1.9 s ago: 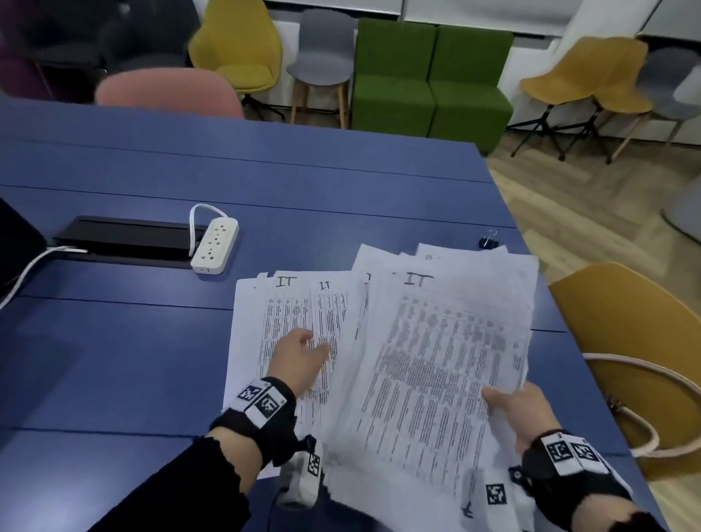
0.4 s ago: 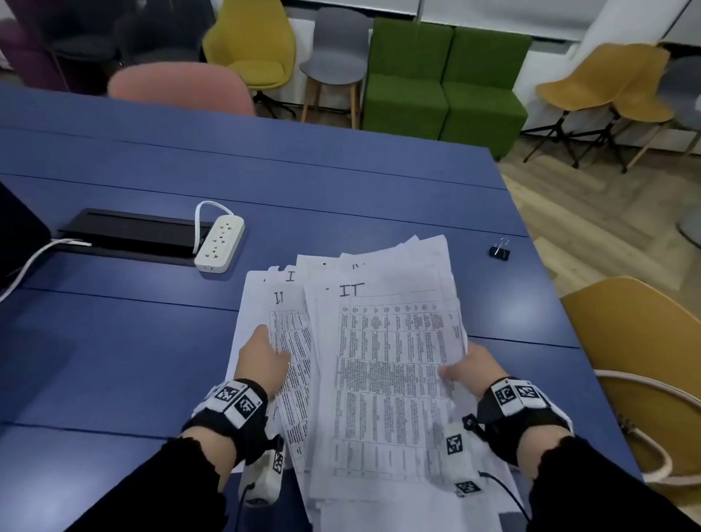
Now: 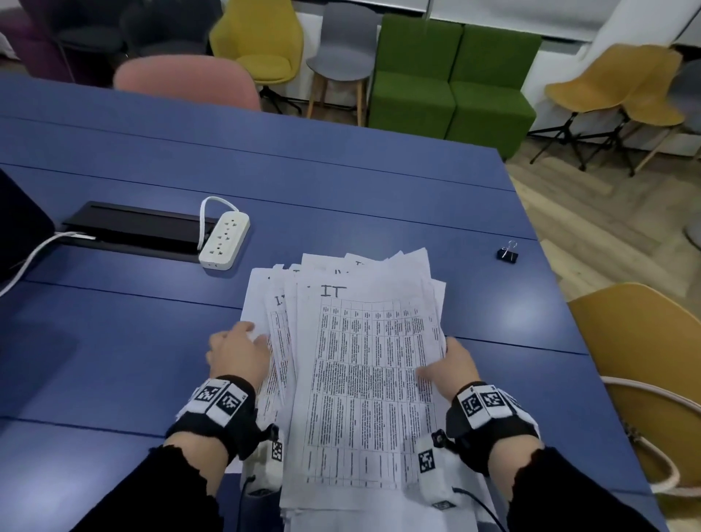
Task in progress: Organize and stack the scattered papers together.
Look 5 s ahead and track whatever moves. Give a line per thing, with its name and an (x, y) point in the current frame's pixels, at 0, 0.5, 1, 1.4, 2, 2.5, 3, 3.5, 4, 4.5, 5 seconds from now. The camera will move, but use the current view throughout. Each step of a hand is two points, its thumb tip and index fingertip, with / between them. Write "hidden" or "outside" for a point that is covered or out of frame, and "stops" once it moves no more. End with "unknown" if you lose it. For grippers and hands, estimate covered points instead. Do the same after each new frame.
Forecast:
stack of printed white papers: (361, 378) (339, 403) (347, 407) (342, 401) (343, 406) (350, 424) (360, 426) (362, 422) (363, 415) (363, 401) (361, 414)
left hand: (261, 335)/(253, 327) (253, 391)/(256, 375) (274, 375)/(280, 377) (266, 332)/(271, 335) (258, 409)/(260, 391) (274, 452)/(271, 421) (310, 447)/(294, 419) (291, 384)/(291, 378) (309, 367)/(296, 334) (280, 326)/(288, 331) (309, 395)/(314, 376)
right hand: (420, 373)/(428, 354) (421, 388)/(421, 393) (441, 382)/(436, 398) (432, 349)/(426, 365) (438, 446)/(442, 463) (440, 462)/(457, 489) (430, 457)/(440, 496) (442, 404)/(451, 409) (428, 373)/(451, 367) (450, 342)/(437, 350) (411, 409)/(413, 398)

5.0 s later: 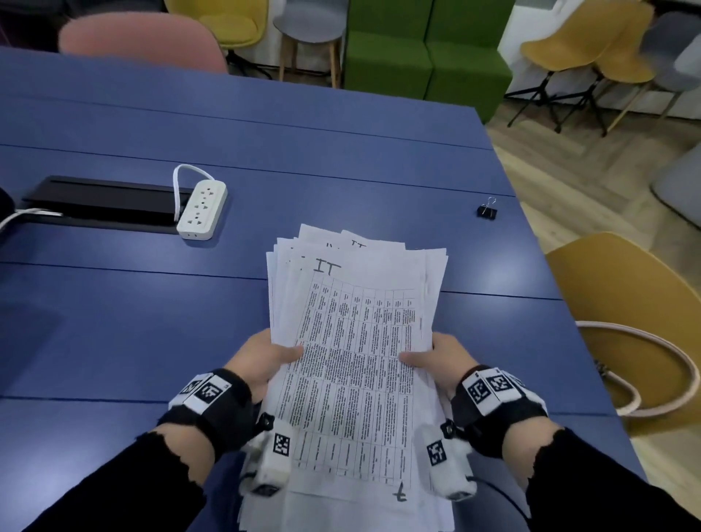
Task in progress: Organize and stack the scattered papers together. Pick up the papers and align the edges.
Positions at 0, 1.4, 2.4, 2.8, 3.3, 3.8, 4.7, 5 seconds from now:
stack of printed white papers: (353, 367) (404, 211) (423, 272) (430, 276) (429, 288) (424, 285) (417, 269) (426, 278)
left hand: (301, 354)/(304, 336) (342, 231)/(333, 222) (374, 268)/(353, 215) (357, 248)/(353, 198) (366, 236)/(355, 192) (363, 227)/(363, 179) (360, 193)/(366, 162) (372, 189)/(352, 152)
right hand: (400, 358)/(401, 349) (482, 241)/(471, 233) (507, 300)/(483, 238) (519, 273)/(518, 220) (536, 283)/(516, 230) (540, 271)/(517, 218) (486, 224)/(511, 194) (553, 190)/(564, 155)

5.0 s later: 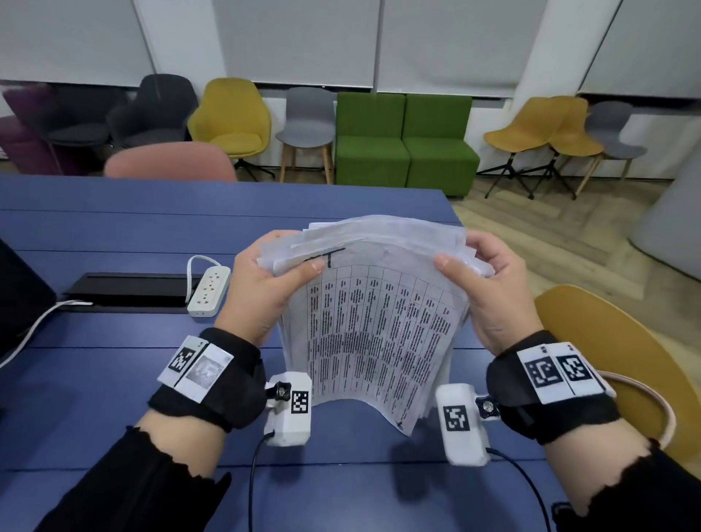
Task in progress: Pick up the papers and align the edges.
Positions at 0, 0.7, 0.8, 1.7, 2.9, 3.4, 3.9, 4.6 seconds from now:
stack of printed white papers: (367, 327) (371, 333) (370, 333) (378, 337) (388, 290) (394, 318) (401, 348) (402, 345)
left hand: (324, 268)/(313, 243) (326, 275)/(319, 242) (327, 275)/(321, 243) (335, 304)/(334, 287) (332, 301)/(334, 302) (308, 326)/(320, 307) (313, 347)/(314, 327) (315, 356)/(317, 332)
right hand: (433, 261)/(445, 237) (463, 257)/(447, 250) (442, 269)/(447, 255) (417, 336)/(421, 313) (472, 353)/(472, 343) (477, 333)/(475, 321) (481, 340)/(472, 321) (482, 349)/(522, 318)

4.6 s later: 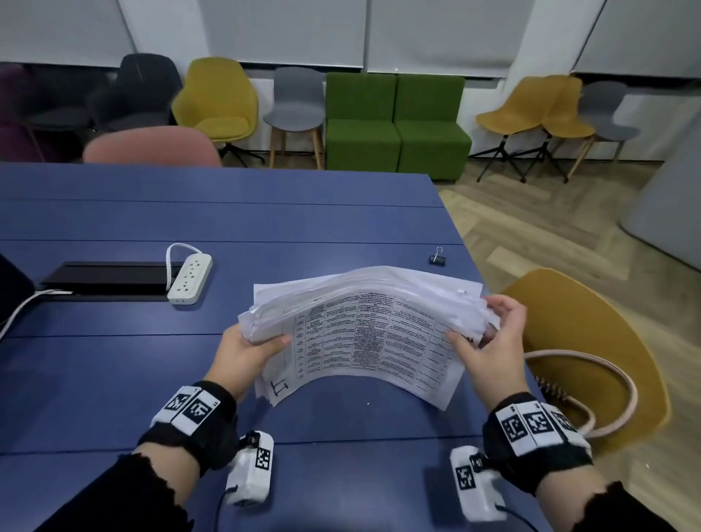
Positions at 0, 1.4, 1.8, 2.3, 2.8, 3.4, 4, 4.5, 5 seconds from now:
left hand: (287, 341)/(287, 318) (295, 329)/(288, 304) (283, 273)/(271, 286) (277, 268)/(268, 287) (279, 275)/(272, 287) (295, 324)/(294, 310) (289, 329)/(286, 309) (293, 346)/(288, 316) (302, 343)/(299, 320)
right hand: (447, 332)/(482, 302) (441, 335)/(448, 311) (476, 273)/(488, 313) (465, 281)/(482, 308) (454, 285)/(460, 283) (444, 310)/(440, 292) (458, 331)/(459, 303) (465, 352)/(464, 317) (452, 351)/(447, 316)

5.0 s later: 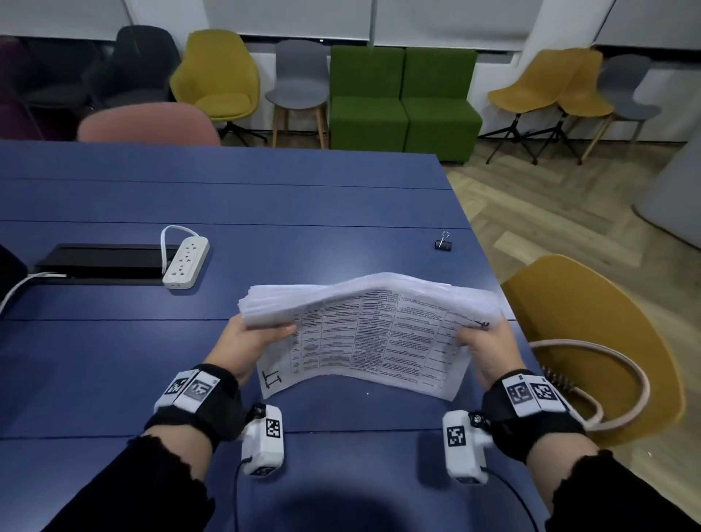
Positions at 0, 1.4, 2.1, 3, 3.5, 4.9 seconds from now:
stack of printed white papers: (370, 329) (370, 334) (368, 336) (374, 343) (372, 267) (360, 298)
left hand: (298, 333)/(295, 308) (288, 333)/(290, 310) (278, 313)/(266, 284) (372, 317)/(377, 318) (325, 253)/(320, 249) (306, 260)/(252, 203)
right hand: (456, 343)/(452, 306) (457, 335)/(461, 307) (459, 351)/(456, 323) (448, 342)/(444, 322) (451, 268)/(453, 228) (406, 279)/(420, 239)

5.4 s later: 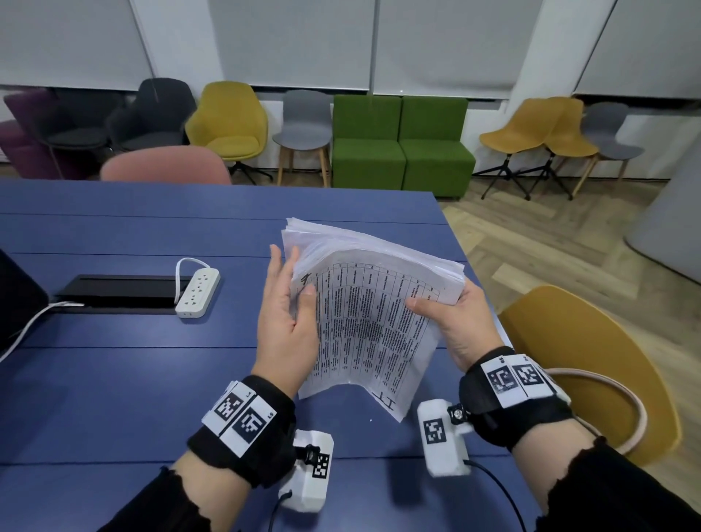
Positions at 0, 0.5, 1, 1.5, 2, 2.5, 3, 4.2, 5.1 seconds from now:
stack of printed white papers: (364, 324) (369, 334) (376, 330) (376, 330) (376, 333) (379, 342) (382, 347) stops
left hand: (311, 284)/(302, 243) (314, 287)/(300, 266) (337, 283)/(324, 262) (315, 237)/(315, 246) (346, 292)/(339, 272) (344, 299)/(346, 277) (335, 304)/(337, 278) (329, 297)/(292, 253) (317, 298)/(303, 287)
right hand: (406, 308)/(414, 275) (419, 314)/(414, 277) (420, 289)/(437, 269) (447, 249)/(454, 264) (415, 294)/(431, 275) (428, 298)/(425, 285) (431, 311)/(438, 282) (424, 318)/(431, 290) (427, 313)/(431, 290)

